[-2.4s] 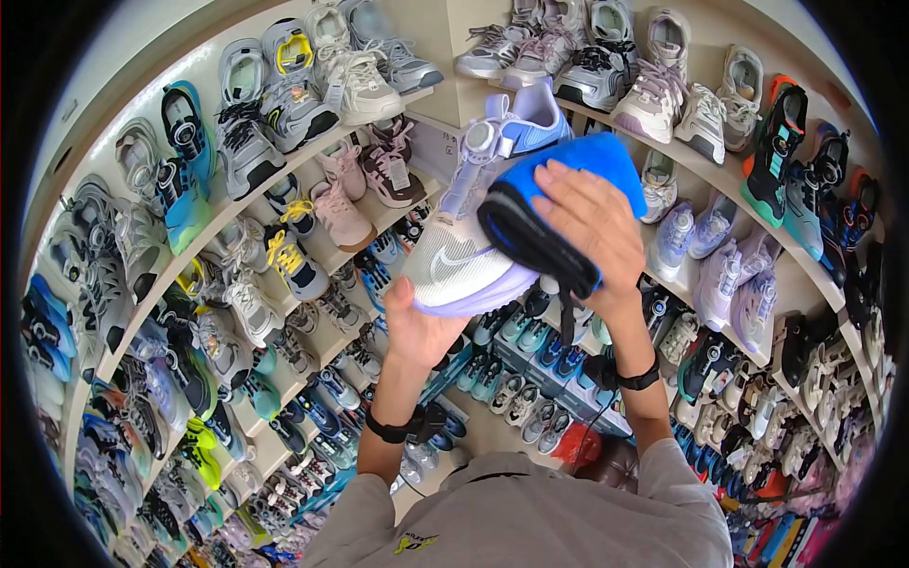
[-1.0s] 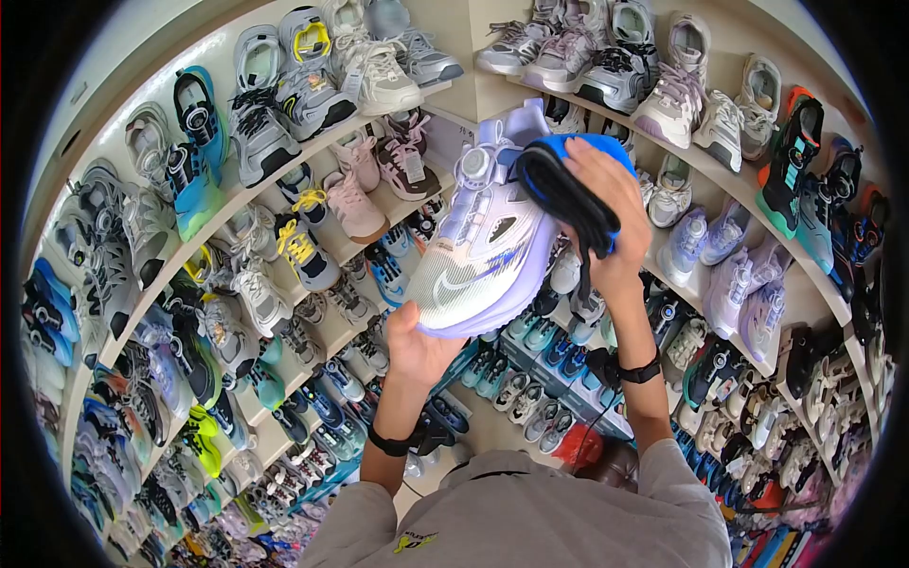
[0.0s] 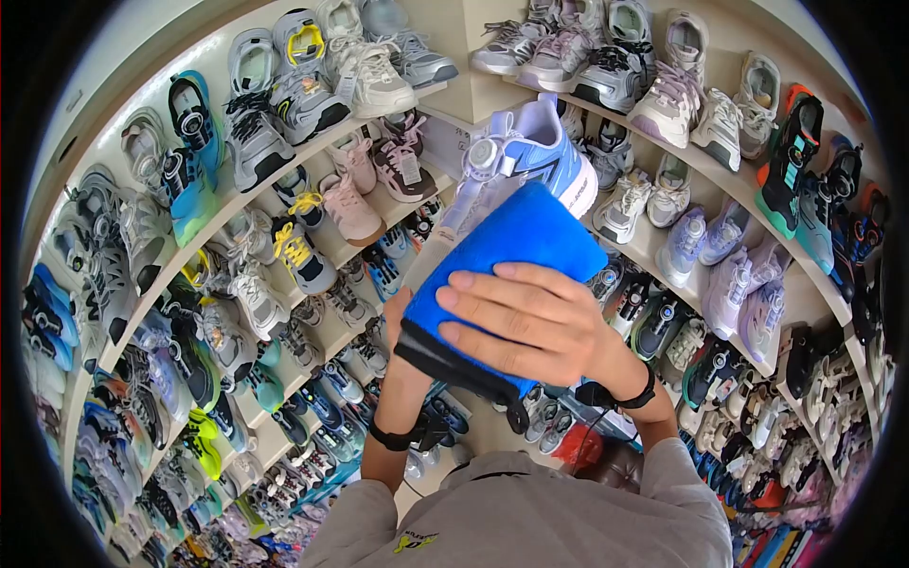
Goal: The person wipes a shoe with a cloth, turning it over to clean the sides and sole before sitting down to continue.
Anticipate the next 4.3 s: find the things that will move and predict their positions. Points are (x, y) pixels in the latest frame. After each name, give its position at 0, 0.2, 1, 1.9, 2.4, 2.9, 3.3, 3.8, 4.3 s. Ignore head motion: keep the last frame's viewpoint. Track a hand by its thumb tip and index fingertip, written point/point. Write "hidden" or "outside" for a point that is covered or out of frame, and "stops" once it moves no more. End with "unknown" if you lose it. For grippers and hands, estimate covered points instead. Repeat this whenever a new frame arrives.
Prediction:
white and lavender sneaker: (486, 206) (487, 206) (492, 230) (483, 221) (485, 212) (480, 214) (488, 230) (498, 232) (488, 209)
blue cloth with black trim: (500, 291) (503, 293) (578, 197) (543, 241) (508, 300) (537, 245) (572, 210) (582, 199) (539, 255)
left hand: (404, 280)/(448, 262) (403, 282)/(449, 265) (396, 298)/(452, 244) (410, 306)/(464, 253) (406, 297)/(458, 274) (409, 296)/(464, 247) (416, 295)/(467, 248) (414, 300)/(466, 249) (406, 296)/(461, 248)
right hand: (490, 336)/(460, 316) (495, 336)/(464, 317) (561, 214)/(569, 168) (535, 274)/(511, 238) (501, 347)/(467, 331) (534, 284)/(505, 255) (555, 243)/(551, 200) (556, 223)/(571, 172) (528, 293)/(506, 260)

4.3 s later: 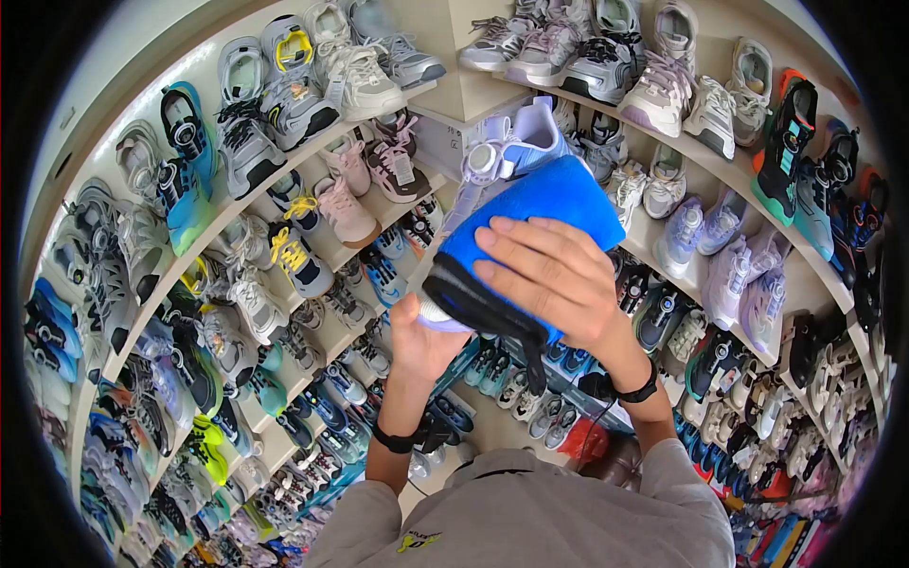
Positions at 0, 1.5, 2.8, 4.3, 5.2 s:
white and lavender sneaker: (476, 206) (480, 235) (487, 307) (447, 334) (481, 335)
blue cloth with black trim: (524, 250) (566, 205) (509, 346) (486, 331) (522, 348)
left hand: (396, 296)/(451, 247) (395, 304)/(454, 248) (419, 376)/(458, 346) (387, 377)/(433, 355) (421, 400)/(461, 367)
right hand: (515, 289)/(490, 257) (552, 232)/(551, 182) (500, 377)/(481, 358) (475, 351)/(470, 325) (517, 371)/(500, 354)

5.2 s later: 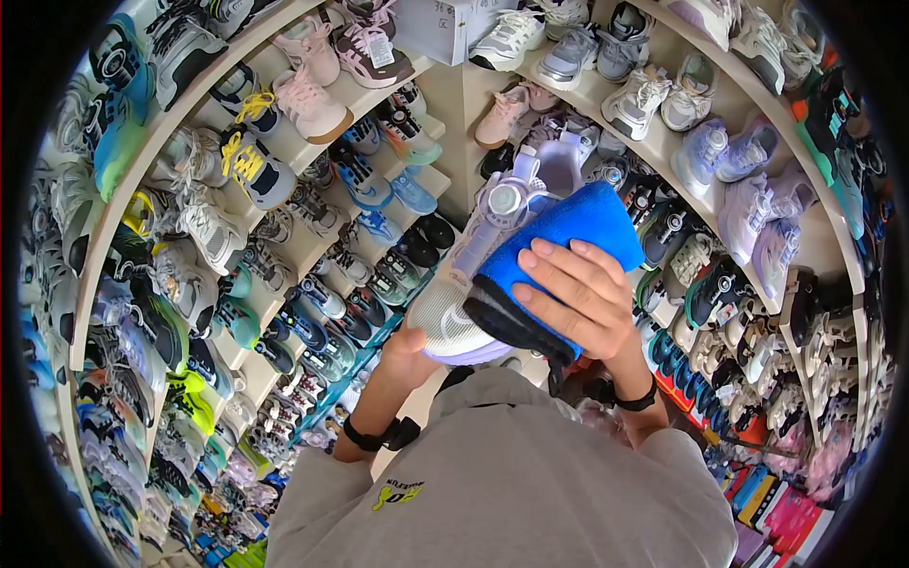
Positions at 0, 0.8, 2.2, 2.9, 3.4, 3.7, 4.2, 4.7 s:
white and lavender sneaker: (486, 244) (603, 250) (701, 489) outside outside stops
blue cloth with black trim: (554, 270) (639, 315) (708, 534) outside outside stops
left hand: (412, 335)/(459, 284) (508, 302)/(545, 282) (684, 485)/(680, 478) outside/(693, 564) (742, 559)/(729, 561) (755, 553)/(737, 558) (748, 563)/(735, 562) outside/(735, 563)
right hand: (545, 300)/(524, 278) (617, 352)/(607, 326) (695, 537)/(707, 527) outside outside outside stops

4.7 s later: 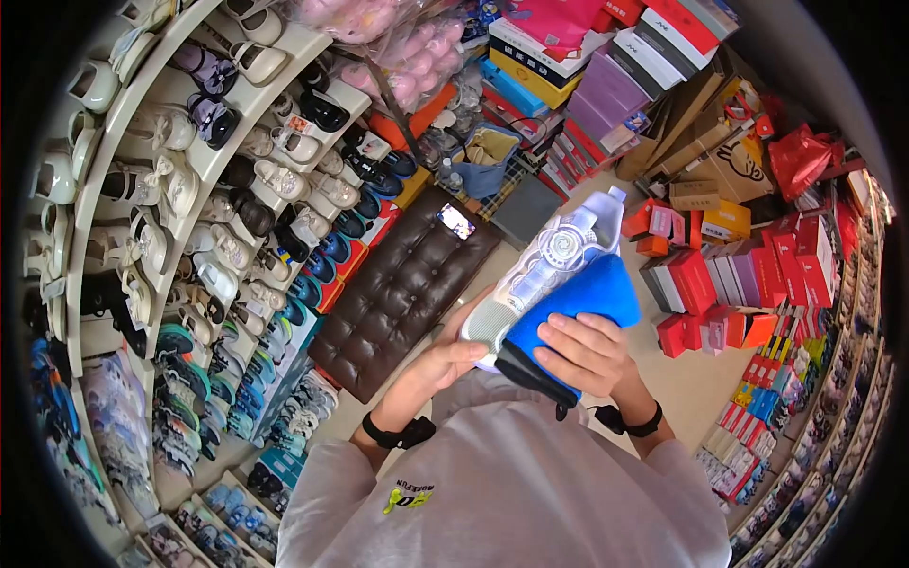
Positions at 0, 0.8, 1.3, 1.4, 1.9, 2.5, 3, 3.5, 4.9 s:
white and lavender sneaker: (540, 278) (551, 271) (550, 235) (568, 228) (634, 245) (675, 308) (654, 422) (659, 510) (664, 501)
blue cloth with black trim: (568, 328) (616, 274) (614, 255) (636, 244) (676, 294) (654, 360) (668, 481) (634, 554) outside
left hand: (481, 351)/(505, 292) (506, 332)/(523, 284) (493, 278)/(519, 253) (506, 261)/(534, 244) (586, 238)/(608, 236) (646, 287)/(654, 304) (621, 394)/(630, 397) (614, 525)/(642, 482) (641, 471)/(653, 457)
right hand: (557, 356)/(540, 346) (597, 305)/(589, 291) (600, 283)/(593, 268) (619, 266)/(620, 247) (667, 289)/(682, 288) (634, 362)/(648, 350) (650, 460)/(673, 470) (613, 546)/(624, 550) outside

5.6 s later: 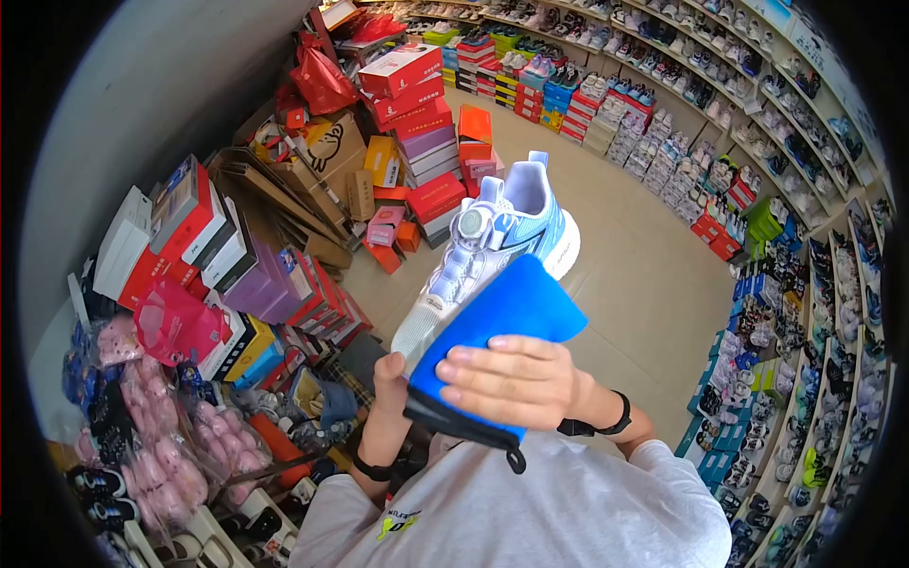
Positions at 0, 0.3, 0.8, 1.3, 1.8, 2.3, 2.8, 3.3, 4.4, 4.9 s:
white and lavender sneaker: (474, 270) (485, 267) (488, 300) (466, 300) (464, 278) (480, 272) (473, 271) (415, 296) (375, 324) (382, 362)
blue cloth with black trim: (494, 349) (509, 349) (560, 285) (518, 295) (506, 313) (516, 301) (504, 289) (445, 256) (403, 330) (403, 336)
left hand: (384, 359)/(446, 319) (397, 361)/(457, 323) (409, 371)/(458, 326) (409, 376)/(453, 321) (408, 372)/(453, 318) (417, 362)/(461, 313) (409, 348)/(457, 314) (353, 349)/(400, 317) (355, 413)/(384, 360) (368, 435)/(387, 382)
right hand: (483, 393)/(456, 381) (501, 394)/(471, 381) (548, 303)/(541, 269) (488, 336)/(490, 282) (495, 352)/(472, 325) (499, 329)/(482, 307) (490, 312)/(473, 289) (429, 282)/(430, 241) (409, 359)/(385, 353) (410, 359)/(388, 349)

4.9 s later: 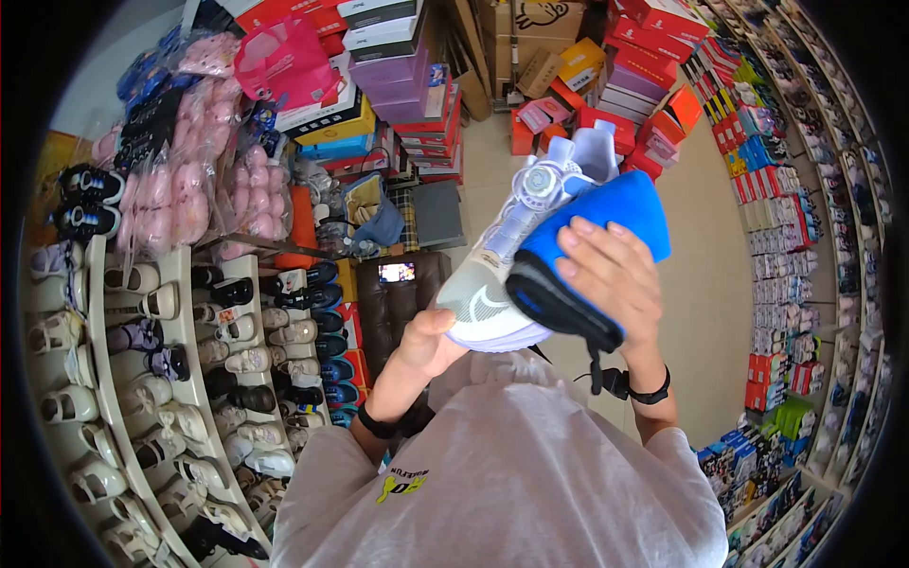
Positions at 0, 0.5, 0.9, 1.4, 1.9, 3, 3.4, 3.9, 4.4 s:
white and lavender sneaker: (514, 248) (474, 250) (430, 240) (427, 266) (467, 246) (485, 209) (468, 253) (501, 297) (499, 299)
blue cloth with black trim: (588, 257) (529, 243) (447, 282) (468, 233) (529, 195) (537, 220) (509, 285) (530, 321) (518, 320)
left hand: (442, 315)/(494, 268) (411, 312)/(461, 273) (393, 300)/(426, 271) (379, 323)/(415, 284) (410, 314)/(447, 271) (451, 220)/(474, 218) (418, 245)/(459, 242) (460, 277)/(474, 289) (471, 290)/(485, 295)
right hand: (570, 284)/(562, 256) (493, 300)/(509, 242) (440, 333)/(426, 303) (456, 267)/(457, 233) (505, 222)/(518, 173) (529, 229)/(533, 212) (509, 294)/(513, 283) (530, 325)/(538, 321) (515, 320)/(524, 317)

